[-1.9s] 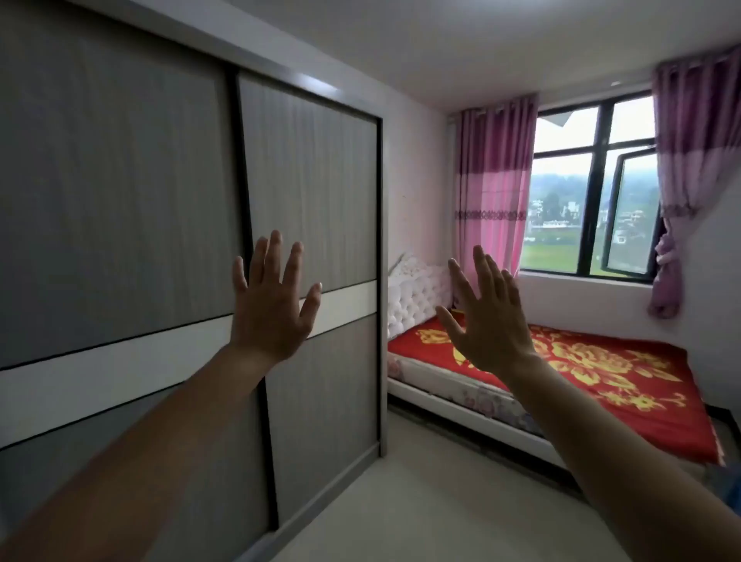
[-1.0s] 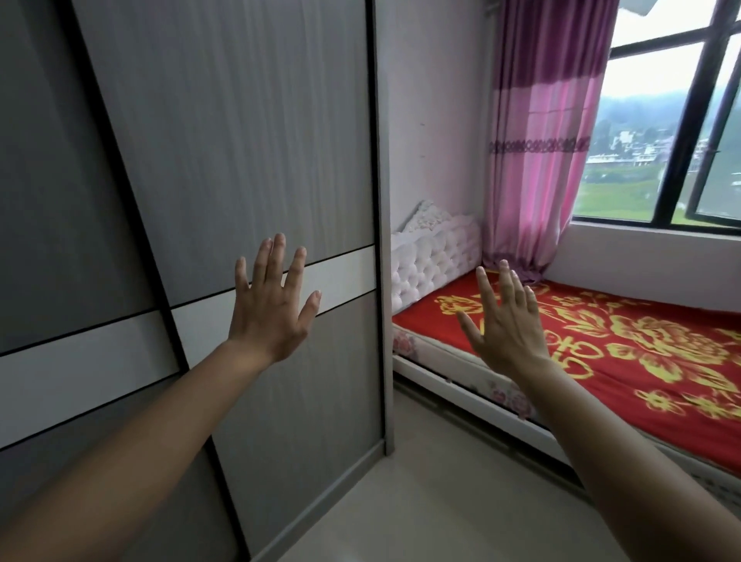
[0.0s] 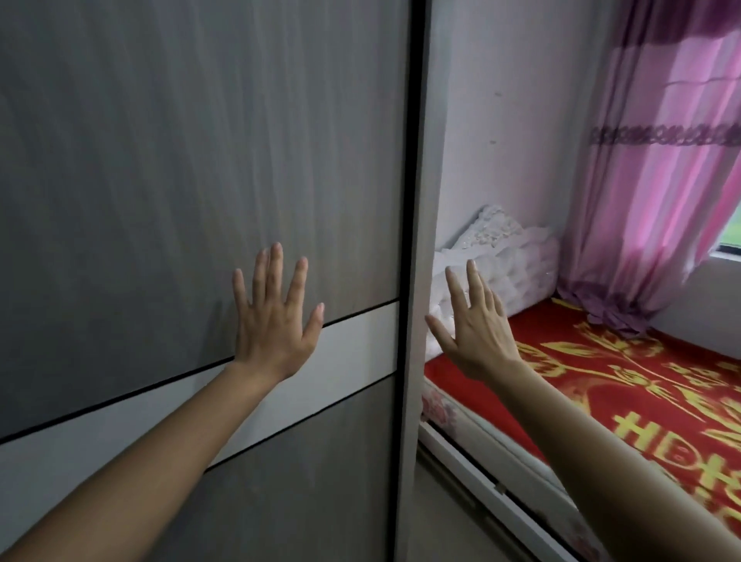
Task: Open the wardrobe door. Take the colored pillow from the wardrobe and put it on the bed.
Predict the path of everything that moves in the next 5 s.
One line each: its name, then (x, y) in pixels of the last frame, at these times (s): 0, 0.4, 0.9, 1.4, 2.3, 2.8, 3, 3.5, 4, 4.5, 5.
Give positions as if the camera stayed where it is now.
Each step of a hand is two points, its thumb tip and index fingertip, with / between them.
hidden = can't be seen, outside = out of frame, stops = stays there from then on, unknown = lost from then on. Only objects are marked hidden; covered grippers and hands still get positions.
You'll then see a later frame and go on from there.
gray sliding wardrobe door with white stripe: (214, 342) (214, 342) (251, 338) (200, 354) outside outside outside outside outside stops
left hand: (319, 305)/(298, 258) (308, 294)/(287, 255) (289, 303)/(283, 264) (259, 315)/(248, 274) (64, 437)/(23, 394) outside outside outside outside (209, 386)/(195, 353) (232, 390)/(213, 368)
right hand: (430, 312)/(453, 267) (372, 297)/(393, 261) (355, 297)/(383, 262) (328, 305)/(360, 270) (231, 290)/(249, 260) (99, 325)/(136, 283) (42, 346)/(80, 292) outside (43, 381)/(51, 321) (303, 363)/(307, 329) (292, 377)/(292, 349)

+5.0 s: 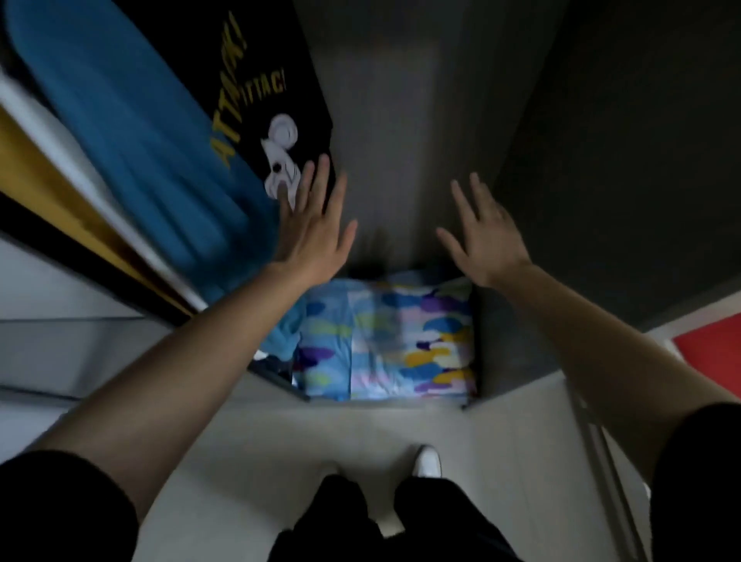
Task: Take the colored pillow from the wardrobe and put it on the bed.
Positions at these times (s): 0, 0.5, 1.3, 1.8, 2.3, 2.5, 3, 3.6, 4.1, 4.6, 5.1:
multicolored patterned pillow: (380, 342) (380, 342) (380, 342) (384, 332) (382, 324) (383, 324) (404, 335) (439, 397) outside outside outside
left hand: (353, 220)/(338, 175) (367, 319)/(361, 293) (378, 404)/(368, 377) (376, 370)/(384, 348) (370, 347)/(378, 328) (372, 341)/(377, 328) (370, 329)/(390, 316) (372, 377)/(410, 367) outside outside outside
right hand: (444, 230)/(461, 184) (412, 322)/(423, 295) (399, 390)/(400, 391) (403, 366)/(404, 370) (405, 359)/(406, 333) (412, 354)/(407, 334) (428, 367)/(430, 338) (442, 436)/(482, 394) outside outside outside

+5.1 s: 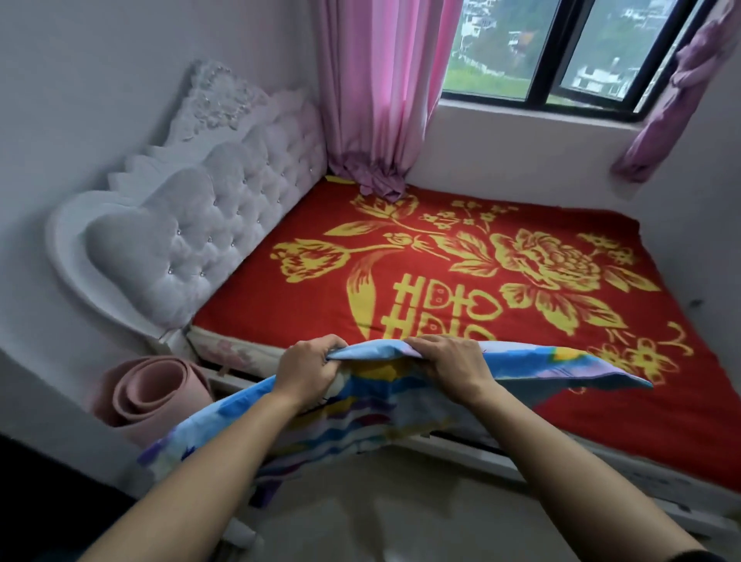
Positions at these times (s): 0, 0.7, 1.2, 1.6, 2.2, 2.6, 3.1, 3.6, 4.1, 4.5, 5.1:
multicolored patterned pillow: (373, 394) (353, 271) (314, 220) (307, 202) (322, 262) (325, 271) (323, 272) (317, 224) (311, 240) stops
left hand: (338, 359)/(346, 350) (333, 248)/(337, 232) (291, 205)/(298, 191) (284, 197)/(286, 179) (320, 279)/(315, 280) (316, 261)/(312, 252) (307, 236)/(302, 241) (282, 197)/(278, 204) (271, 243)/(262, 240) (269, 252)/(261, 248) (279, 243)/(271, 237)
right hand: (407, 355)/(401, 337) (378, 245)/(378, 230) (338, 198)/(334, 185) (323, 185)/(321, 177) (356, 282)/(352, 277) (332, 275)/(355, 278) (330, 275)/(352, 273) (335, 219)/(350, 213) (320, 256)/(339, 257) (322, 259)/(335, 257) (311, 258)/(325, 252)

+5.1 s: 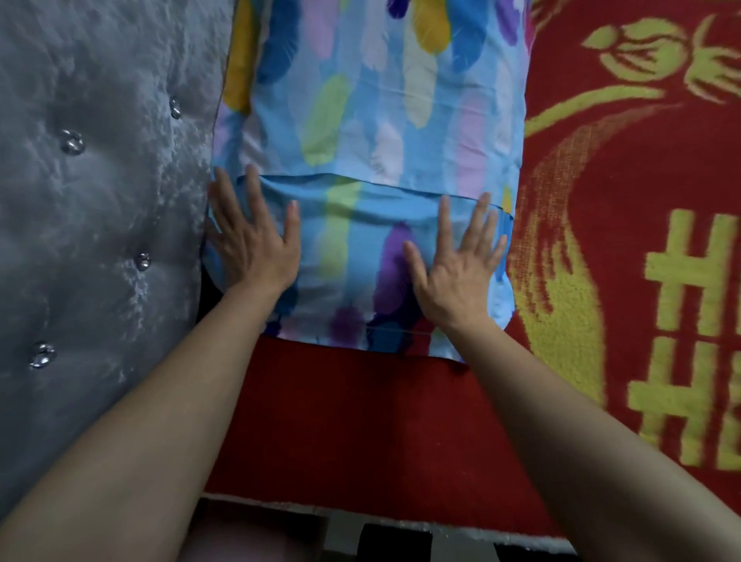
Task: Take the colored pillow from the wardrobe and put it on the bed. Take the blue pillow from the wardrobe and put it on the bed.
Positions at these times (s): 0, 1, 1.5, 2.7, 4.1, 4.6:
multicolored patterned pillow: (370, 145) (421, 227) stops

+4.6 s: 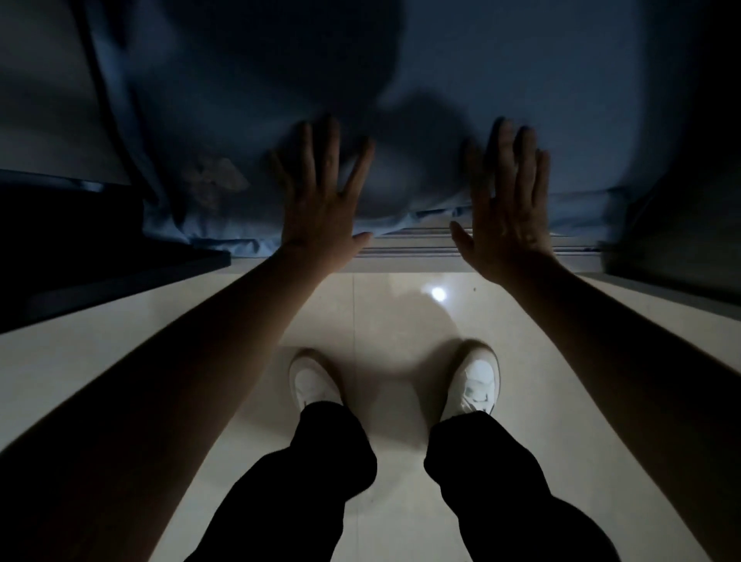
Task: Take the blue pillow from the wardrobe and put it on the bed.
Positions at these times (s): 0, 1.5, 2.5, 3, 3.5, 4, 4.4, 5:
plain blue pillow: (388, 87) (347, 164) hidden hidden hidden hidden hidden hidden
left hand: (369, 238)/(364, 141) (271, 228)/(294, 192) unknown
right hand: (454, 220)/(477, 140) (416, 335)/(443, 210) unknown

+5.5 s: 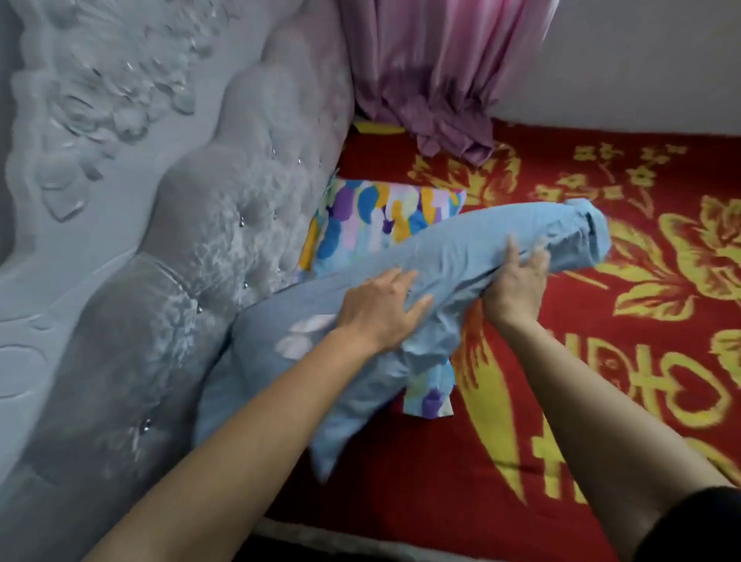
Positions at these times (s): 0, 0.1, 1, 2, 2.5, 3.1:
plain blue pillow: (388, 313) (399, 330) (428, 350) (369, 259) (368, 265) (371, 268)
left hand: (427, 297)/(412, 267) (405, 310)/(390, 287) (392, 302)/(387, 285) (317, 274)/(301, 256) (306, 297)/(288, 282) (338, 344)/(319, 327)
right hand: (496, 279)/(512, 238) (478, 310)/(516, 296) (458, 378)/(495, 397) (410, 288)/(427, 284) (412, 323)/(433, 315) (403, 372)/(411, 344)

